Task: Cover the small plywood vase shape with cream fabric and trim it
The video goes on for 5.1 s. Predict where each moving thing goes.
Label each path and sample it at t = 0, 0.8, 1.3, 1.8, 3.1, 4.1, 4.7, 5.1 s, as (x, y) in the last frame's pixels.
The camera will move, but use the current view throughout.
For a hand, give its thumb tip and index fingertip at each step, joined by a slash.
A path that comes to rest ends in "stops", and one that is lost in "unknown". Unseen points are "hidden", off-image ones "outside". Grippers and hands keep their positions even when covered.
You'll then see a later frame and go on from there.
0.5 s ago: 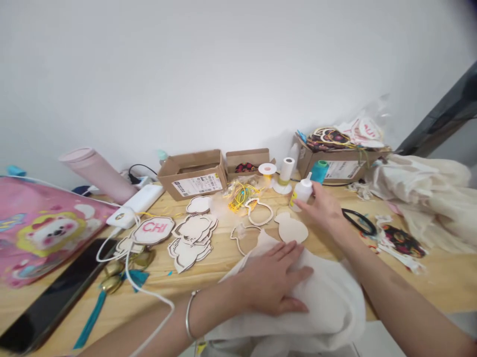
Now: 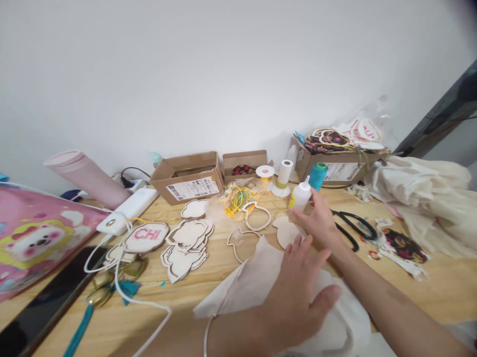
white glue bottle with yellow label: (300, 197) (309, 189) (320, 185) (321, 184) (309, 188) stops
small plywood vase shape: (288, 232) (292, 235) (296, 225) (294, 232) (289, 226) stops
cream fabric piece: (283, 307) (274, 304) stops
left hand: (336, 296)/(327, 253) (296, 254)/(291, 226) (294, 229)/(280, 204) (299, 246)/(284, 211) (305, 262)/(303, 246) stops
right hand: (291, 207)/(303, 186) (301, 198)/(306, 187) (319, 191)/(315, 183) (325, 190)/(332, 179) (298, 195)/(307, 187) (296, 194)/(304, 188) stops

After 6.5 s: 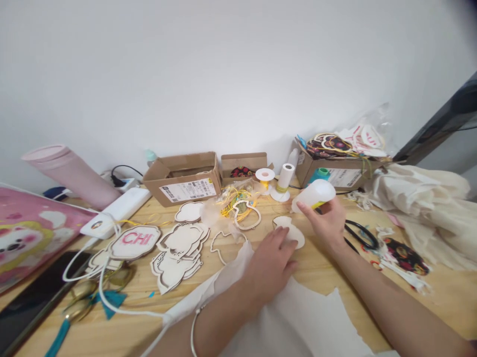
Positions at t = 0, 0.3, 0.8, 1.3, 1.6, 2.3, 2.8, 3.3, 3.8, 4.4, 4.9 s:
white glue bottle with yellow label: (315, 195) (315, 194) (319, 193) (312, 191) (312, 192) (307, 194) stops
left hand: (295, 261)/(298, 243) (294, 260)/(292, 236) (293, 257)/(287, 236) (290, 259)/(285, 241) (290, 260)/(288, 241) (301, 271)/(298, 251) (305, 277)/(300, 251) stops
right hand: (298, 202)/(307, 190) (300, 201)/(308, 186) (304, 198)/(314, 184) (298, 197)/(304, 189) (296, 199)/(304, 195) (292, 202)/(300, 197) stops

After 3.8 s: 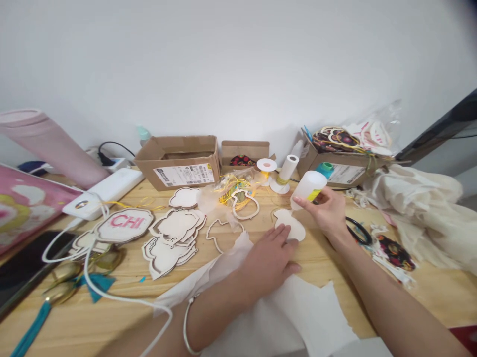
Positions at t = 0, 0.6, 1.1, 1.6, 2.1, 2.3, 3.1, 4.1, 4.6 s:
white glue bottle with yellow label: (309, 188) (308, 189) (309, 189) (314, 186) (318, 184) (313, 187) (312, 188) (311, 188) (307, 188)
right hand: (293, 197)/(301, 191) (294, 198)/(301, 191) (294, 198)/(302, 191) (301, 194)/(308, 186) (304, 195)/(307, 185) (300, 196)/(305, 190) (296, 197)/(303, 192) (297, 196)/(303, 192) (293, 199)/(299, 191)

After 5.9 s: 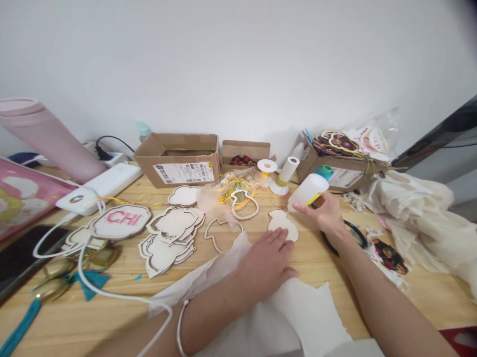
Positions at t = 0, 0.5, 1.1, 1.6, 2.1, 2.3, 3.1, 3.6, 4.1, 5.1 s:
white glue bottle with yellow label: (309, 191) (309, 191) (309, 191) (312, 190) (306, 193) (305, 193) (310, 189) (310, 191) (305, 193) (296, 195)
right hand: (293, 205)/(300, 196) (294, 203)/(301, 195) (291, 202)/(300, 195) (293, 201)/(302, 195) (289, 203)/(297, 197) (288, 203)/(296, 197) (293, 200)/(301, 193) (292, 200)/(301, 194) (287, 200)/(296, 196) (280, 203)/(287, 196)

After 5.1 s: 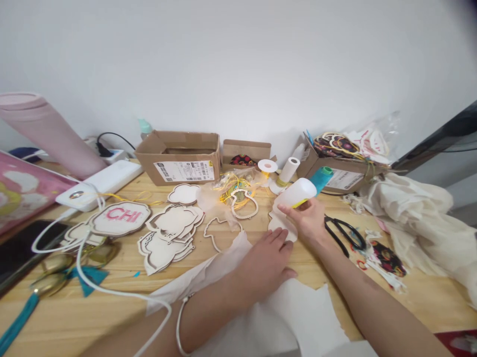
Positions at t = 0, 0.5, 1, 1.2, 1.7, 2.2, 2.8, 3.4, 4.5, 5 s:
white glue bottle with yellow label: (296, 195) (298, 196) (299, 194) (296, 195) (297, 195) (297, 196) (300, 193) (307, 191) (315, 187) (307, 201)
right hand: (280, 203)/(287, 196) (279, 205)/(285, 197) (280, 203)/(287, 196) (280, 203)/(287, 196) (280, 204)/(287, 196) (281, 203)/(287, 196) (285, 200)/(293, 195) (287, 199)/(296, 194) (301, 192)/(305, 189) (292, 214)/(295, 194)

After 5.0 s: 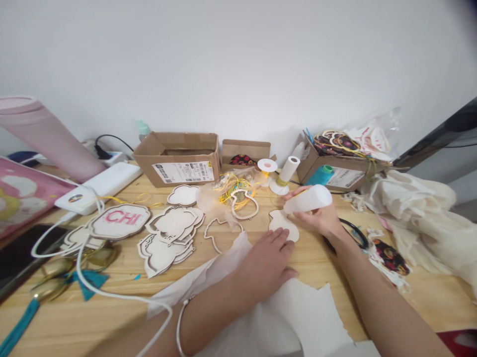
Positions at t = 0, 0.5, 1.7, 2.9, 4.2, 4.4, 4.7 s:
white glue bottle with yellow label: (308, 200) (315, 191) (316, 187) (310, 191) (312, 194) stops
left hand: (298, 273)/(295, 244) (297, 270)/(294, 244) (295, 264)/(287, 237) (302, 276)/(293, 242) (278, 226)/(281, 230) stops
right hand: (293, 214)/(295, 194) (303, 201)/(304, 187) (299, 196)/(307, 191) (292, 199)/(299, 193) (308, 201)/(298, 192) (310, 201)/(299, 192) (311, 198)/(303, 191)

